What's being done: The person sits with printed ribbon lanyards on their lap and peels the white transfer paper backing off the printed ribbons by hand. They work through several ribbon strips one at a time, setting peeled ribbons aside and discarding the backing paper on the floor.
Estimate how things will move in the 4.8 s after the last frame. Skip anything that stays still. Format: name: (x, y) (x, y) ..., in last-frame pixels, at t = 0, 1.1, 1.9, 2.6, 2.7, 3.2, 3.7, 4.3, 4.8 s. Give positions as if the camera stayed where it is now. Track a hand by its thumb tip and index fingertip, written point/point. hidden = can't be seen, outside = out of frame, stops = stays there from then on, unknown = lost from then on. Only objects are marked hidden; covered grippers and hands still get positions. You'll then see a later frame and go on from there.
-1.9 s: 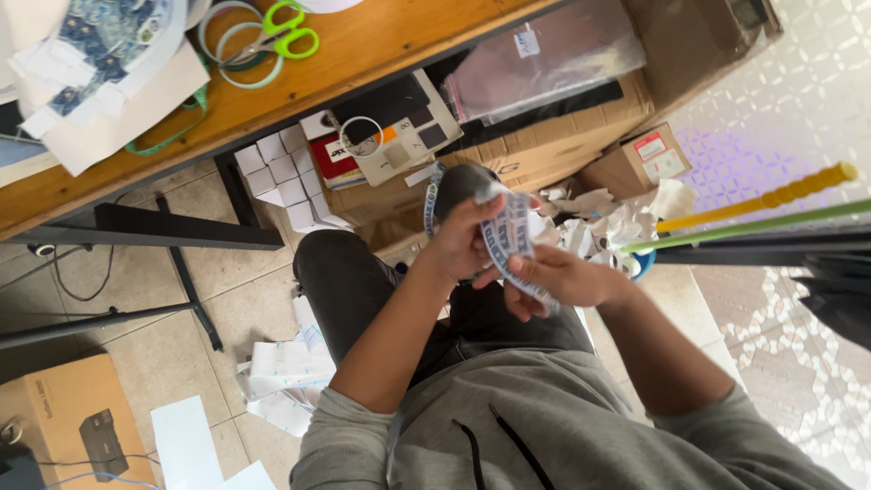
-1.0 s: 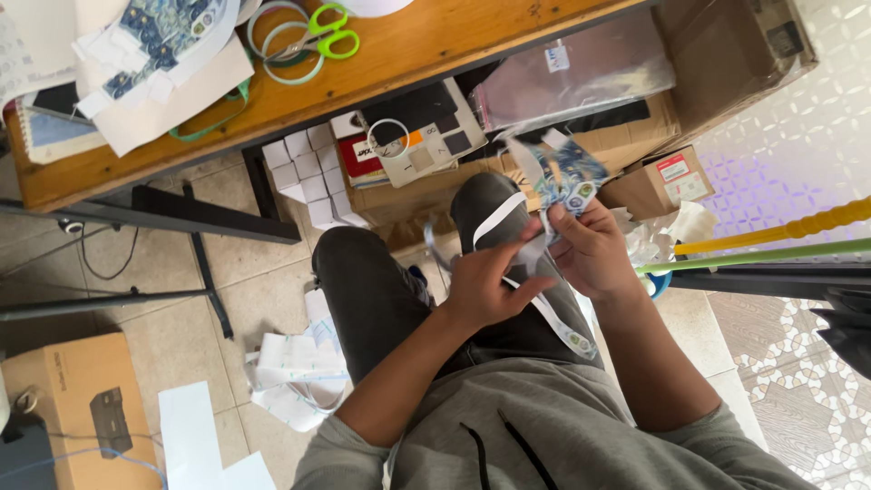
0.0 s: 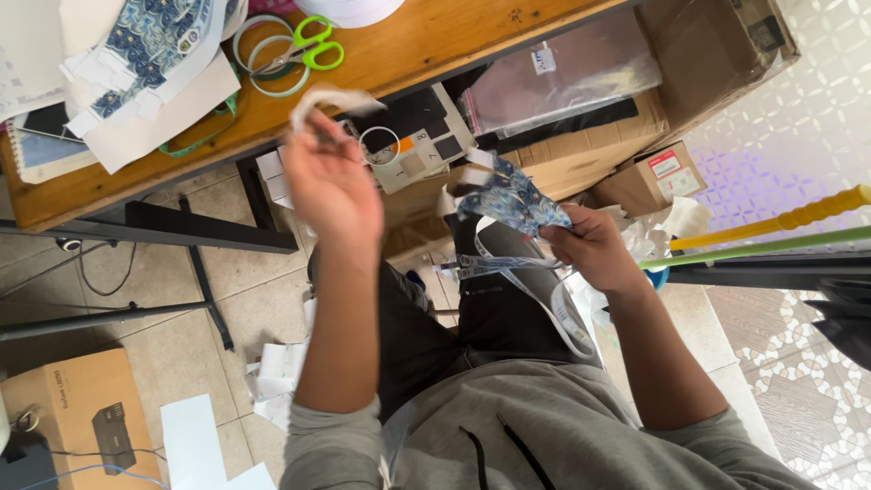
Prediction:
bunch of blue printed ribbons: (520, 211) (547, 275) (614, 236) (532, 221) (527, 220) (510, 229) (534, 259) (545, 263) (535, 270)
white backing paper scrap: (333, 102) (690, 168) hidden hidden hidden hidden hidden hidden hidden
white backing paper scrap: hidden hidden hidden (473, 178) (474, 178) (371, 137) (542, 149) (698, 170) hidden
left hand: (309, 136)/(319, 137) (669, 188)/(682, 181) (557, 226)/(566, 260) (490, 211)/(501, 198) (485, 206)/(490, 193) (408, 161)/(432, 154) (540, 131)/(522, 130) (702, 168)/(706, 162) (621, 236)/(588, 216)
right hand: (543, 232)/(530, 233) (554, 277)/(538, 262) (615, 243)/(603, 237) (535, 259)/(525, 246) (536, 251)/(528, 242) (555, 251)/(549, 262) (569, 254)/(564, 257) (536, 265)/(524, 265) (541, 259)/(532, 266)

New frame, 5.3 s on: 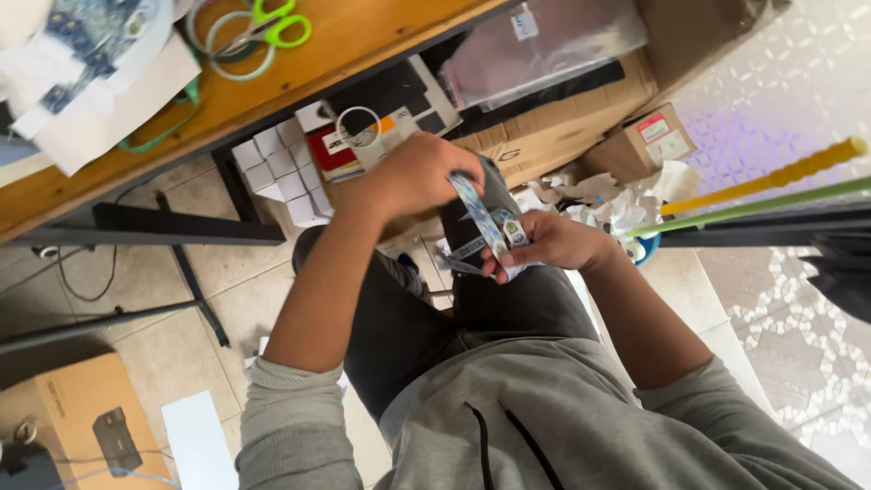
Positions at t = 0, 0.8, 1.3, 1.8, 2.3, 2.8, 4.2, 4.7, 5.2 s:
bunch of blue printed ribbons: (487, 231) (439, 252) (410, 238) (429, 223) (468, 200) (453, 203) (493, 201) (489, 197) (493, 182)
white backing paper scrap: hidden hidden hidden hidden (520, 162) (578, 163) hidden hidden hidden
left hand: (459, 190)/(475, 183) (422, 263)/(439, 213) (329, 242)/(294, 248) (322, 324)/(296, 293) (487, 203)/(495, 209) (447, 220)/(461, 223) (443, 288)/(449, 295) (381, 316)/(396, 313) (383, 283)/(396, 271)
right hand: (505, 257)/(487, 253) (457, 269)/(431, 254) (504, 252)/(501, 229) (564, 157)/(538, 140) (524, 180)/(511, 153) (614, 135)/(605, 141) (544, 98)/(518, 85) (591, 73)/(588, 55) (589, 90)/(590, 70)

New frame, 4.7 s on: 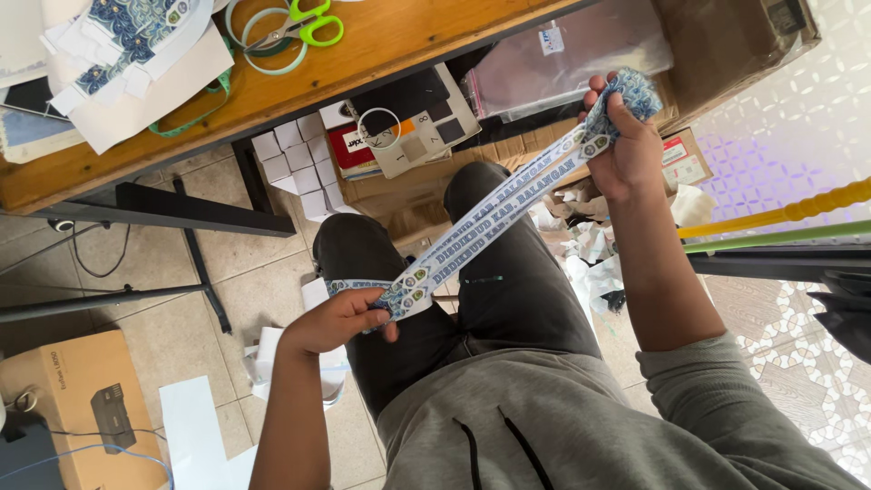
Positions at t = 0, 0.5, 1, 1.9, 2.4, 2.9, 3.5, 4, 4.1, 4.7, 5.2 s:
bunch of blue printed ribbons: (504, 207) (509, 192) (374, 119) outside outside outside outside stops
left hand: (387, 316)/(401, 314) (392, 283)/(405, 273) (358, 157)/(327, 89) (336, 63)/(319, 10) (209, 135)/(214, 111) (171, 40)/(148, 17) (182, 232)/(177, 226) (353, 343)/(344, 348) (355, 336)/(347, 344) (330, 291)/(325, 303) (317, 282)/(313, 296)
right hand: (615, 93)/(613, 75) (610, 109)/(613, 90) (406, 136)/(371, 53) unknown

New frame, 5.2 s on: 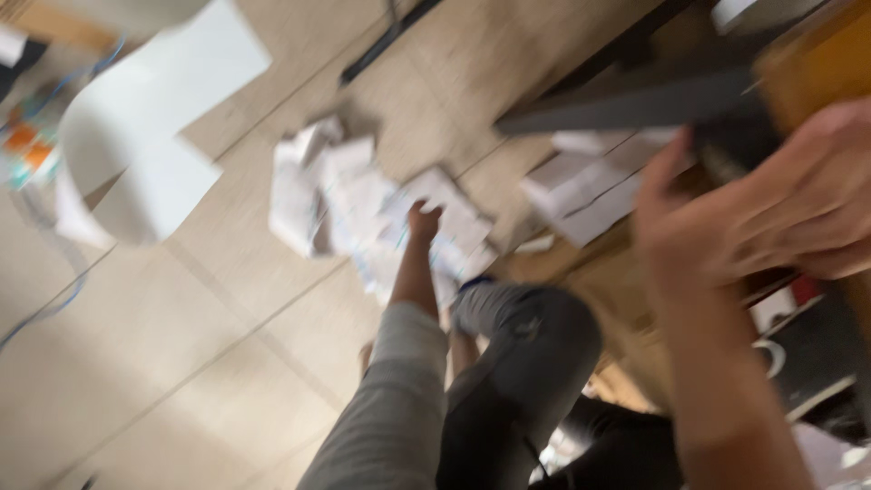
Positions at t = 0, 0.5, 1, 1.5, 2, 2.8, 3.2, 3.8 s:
long white transfer paper strip with ribbons: (446, 204) (459, 194) (477, 165) (564, 419) outside outside outside outside
left hand: (452, 191)/(428, 181) (444, 175)/(434, 172) (474, 173)/(478, 151) (582, 409)/(603, 389) (630, 397)/(636, 361) outside outside outside
right hand: (703, 171)/(823, 140) (691, 180)/(826, 155) (665, 138)/(781, 79) (572, 433)/(610, 375) outside outside outside outside

